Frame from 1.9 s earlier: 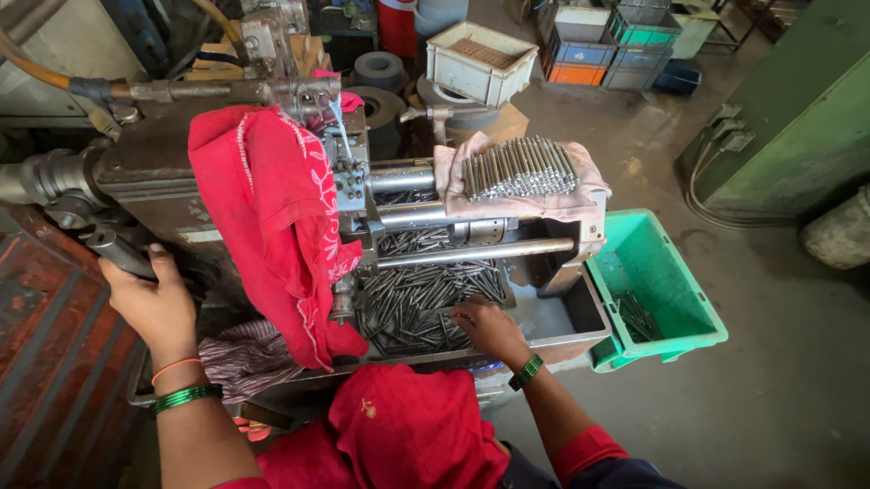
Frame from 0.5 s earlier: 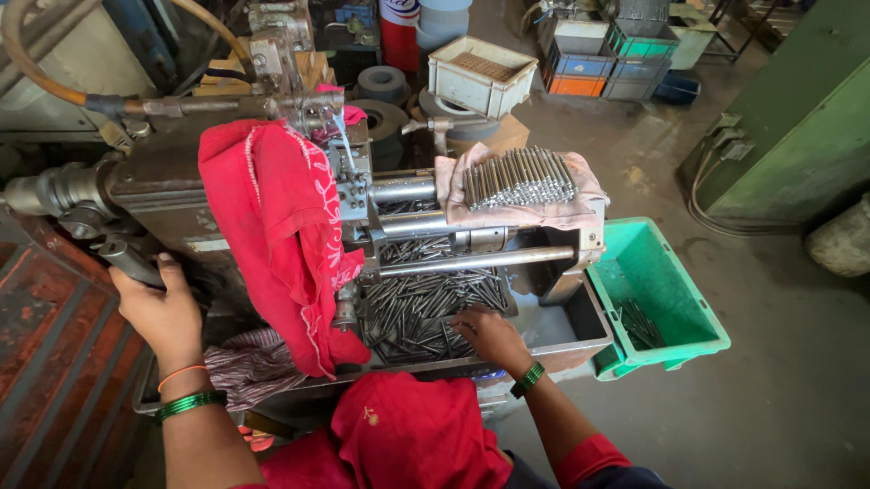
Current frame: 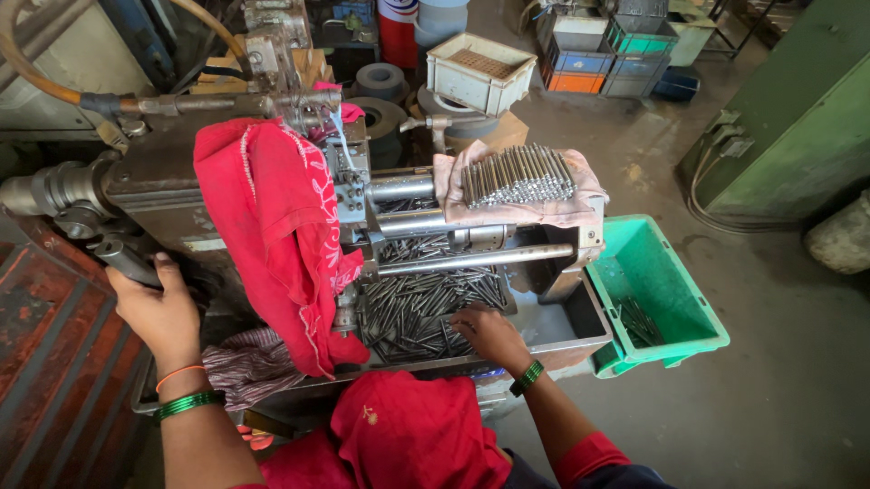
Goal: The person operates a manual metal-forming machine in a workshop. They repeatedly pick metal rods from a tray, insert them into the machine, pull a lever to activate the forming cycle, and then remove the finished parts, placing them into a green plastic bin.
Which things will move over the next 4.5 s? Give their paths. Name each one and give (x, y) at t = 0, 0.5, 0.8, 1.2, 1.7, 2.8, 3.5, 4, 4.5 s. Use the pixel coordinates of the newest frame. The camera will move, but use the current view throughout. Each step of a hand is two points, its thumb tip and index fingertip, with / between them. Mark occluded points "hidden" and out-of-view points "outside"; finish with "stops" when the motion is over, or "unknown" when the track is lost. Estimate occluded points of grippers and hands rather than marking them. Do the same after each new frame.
metal rod: hidden hidden (425, 198) (381, 186) (383, 194) (382, 166) (372, 166) (369, 166) hidden
right hand: (455, 326)/(454, 321) (447, 306)/(452, 302) (403, 198)/(407, 197) (359, 155)/(360, 167) (350, 169)/(358, 180) (388, 162)/(401, 179) (396, 156)/(385, 156) (393, 160)/(371, 160) (392, 163)/(361, 166)

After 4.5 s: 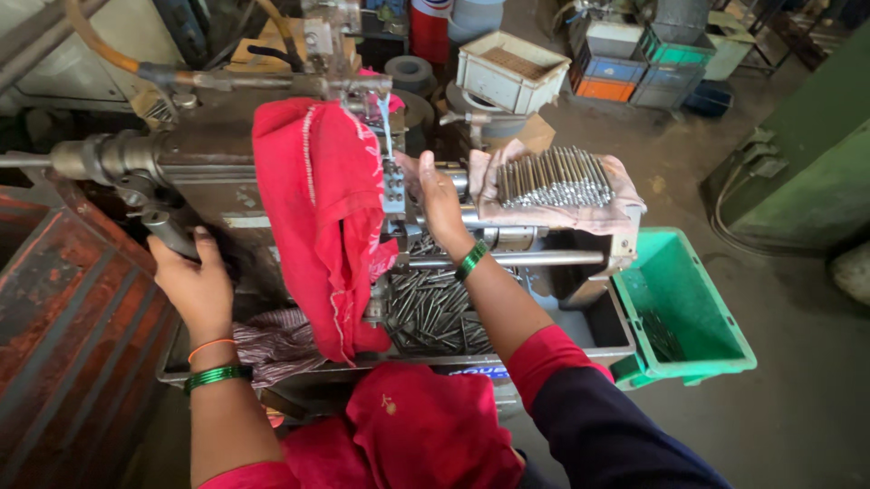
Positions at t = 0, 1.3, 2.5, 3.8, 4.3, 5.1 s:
right hand: (427, 155)/(395, 157) (419, 161)/(393, 160) (418, 163)/(393, 160) (459, 141)/(471, 167) (497, 162)/(511, 157) (496, 159)/(511, 155)

